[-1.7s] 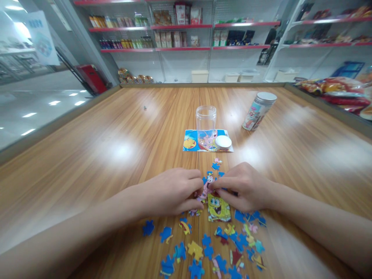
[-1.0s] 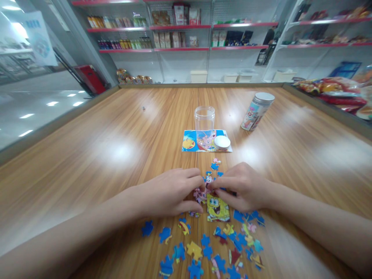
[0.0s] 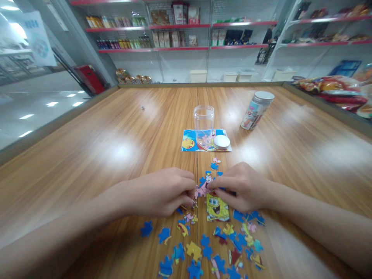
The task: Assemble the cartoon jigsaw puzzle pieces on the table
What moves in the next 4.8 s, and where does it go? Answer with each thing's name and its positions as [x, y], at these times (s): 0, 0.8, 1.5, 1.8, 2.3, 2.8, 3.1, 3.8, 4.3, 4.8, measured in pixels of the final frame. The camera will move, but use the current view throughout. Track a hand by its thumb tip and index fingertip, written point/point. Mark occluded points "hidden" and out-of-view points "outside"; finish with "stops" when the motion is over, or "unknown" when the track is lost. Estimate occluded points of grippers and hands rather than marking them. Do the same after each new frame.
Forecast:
pink and yellow puzzle piece: [192, 189] [183, 182] [181, 182] [182, 185] [181, 185] [185, 184] stops
left hand: [191, 202]/[187, 206] [186, 176]/[178, 181] [183, 174]/[173, 179] [183, 175]/[175, 181] [183, 176]/[176, 182] [187, 177]/[181, 182] [191, 172]/[181, 181] [175, 148]/[173, 148] [170, 159]/[174, 152] [176, 162]/[183, 164]
right hand: [219, 192]/[209, 190] [226, 169]/[221, 170] [223, 170]/[219, 166] [225, 170]/[220, 167] [229, 167]/[223, 165] [230, 167]/[226, 165] [230, 168]/[226, 166] [234, 170]/[228, 169] [235, 165]/[227, 162] [236, 161]/[218, 155]

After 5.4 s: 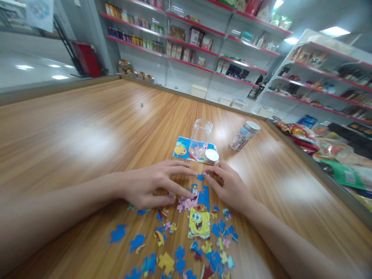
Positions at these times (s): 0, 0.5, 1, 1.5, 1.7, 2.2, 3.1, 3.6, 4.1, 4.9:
left hand: [171, 202]/[194, 201] [174, 201]/[193, 199] [174, 201]/[191, 197] [176, 200]/[192, 197] [175, 201]/[192, 197] [176, 201]/[192, 196] [175, 203]/[192, 193] [162, 236]/[179, 222] [162, 233]/[175, 223] [180, 276]/[186, 258]
right hand: [209, 178]/[204, 172] [211, 176]/[208, 173] [213, 176]/[208, 171] [216, 174]/[216, 175] [215, 175]/[216, 175] [211, 179]/[203, 172] [210, 177]/[207, 175] [213, 176]/[209, 175] [213, 179]/[218, 183] [212, 179]/[215, 182]

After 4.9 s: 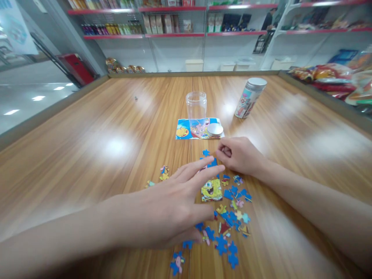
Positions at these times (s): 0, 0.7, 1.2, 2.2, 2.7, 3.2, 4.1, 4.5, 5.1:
blue puzzle piece with pink edge: [208, 235] [208, 190] [190, 158] [210, 149] [212, 149] [210, 155] [209, 158] stops
left hand: [199, 231]/[202, 219] [204, 190]/[207, 189] [191, 155]/[191, 155] [198, 168]/[200, 169] [197, 178]/[206, 177] stops
right hand: [219, 152]/[224, 154] [219, 151]/[223, 154] [219, 151]/[223, 155] [211, 150]/[210, 148] [213, 147]/[215, 148] [212, 152]/[210, 151] [214, 158]/[212, 158] [215, 155]/[211, 154] [214, 158]/[211, 158]

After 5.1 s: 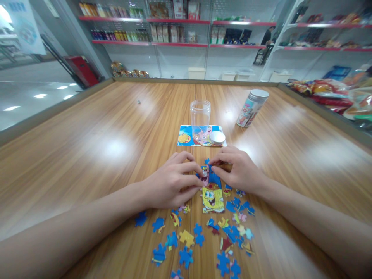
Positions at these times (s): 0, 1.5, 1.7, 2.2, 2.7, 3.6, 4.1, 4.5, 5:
right hand: [216, 167]/[212, 167] [228, 160]/[235, 163] [230, 164]/[247, 176] [220, 169]/[228, 176] [221, 165]/[221, 170] [223, 172]/[233, 180] [224, 171]/[233, 180] [223, 171]/[233, 179] [229, 169]/[238, 177]

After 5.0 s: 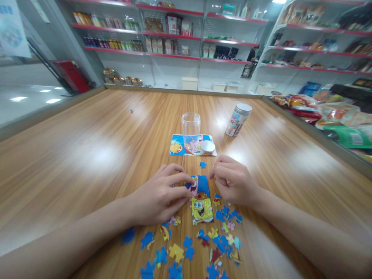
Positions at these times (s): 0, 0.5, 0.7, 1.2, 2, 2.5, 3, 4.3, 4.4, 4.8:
pink and yellow puzzle piece: hidden hidden [174, 190] [174, 190] [176, 190] [180, 184] [182, 187] [182, 188] [183, 188] [188, 195]
left hand: [186, 198]/[195, 197] [182, 194]/[193, 193] [173, 171]/[178, 171] [174, 170]/[176, 172] [175, 191]/[177, 189] [180, 186]/[178, 183] [179, 189]/[174, 185] [179, 190]/[178, 186] [179, 191]/[179, 187] [185, 200]/[185, 195]
right hand: [219, 178]/[227, 186] [218, 176]/[223, 185] [220, 174]/[228, 182] [213, 176]/[210, 178] [207, 189]/[203, 180] [207, 185]/[204, 183] [206, 185]/[203, 181] [202, 197]/[198, 186] [202, 194]/[198, 185] [202, 193]/[198, 183]

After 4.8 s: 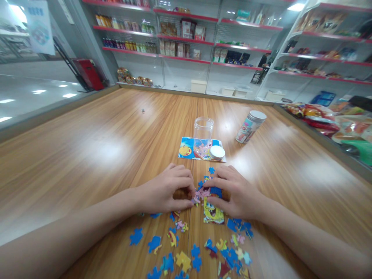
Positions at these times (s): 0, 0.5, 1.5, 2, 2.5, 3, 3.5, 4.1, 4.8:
left hand: [192, 205]/[192, 199] [197, 208]/[201, 198] [192, 207]/[198, 200] [193, 207]/[195, 203] [183, 203]/[196, 206] [181, 201]/[195, 207] [180, 199]/[198, 205] [185, 205]/[190, 206] [193, 213]/[192, 214]
right hand: [210, 199]/[206, 189] [210, 198]/[205, 190] [210, 198]/[205, 189] [209, 197]/[204, 189] [209, 197]/[204, 188] [209, 195]/[204, 188] [209, 196]/[205, 189] [209, 195]/[208, 192] [212, 193]/[212, 194]

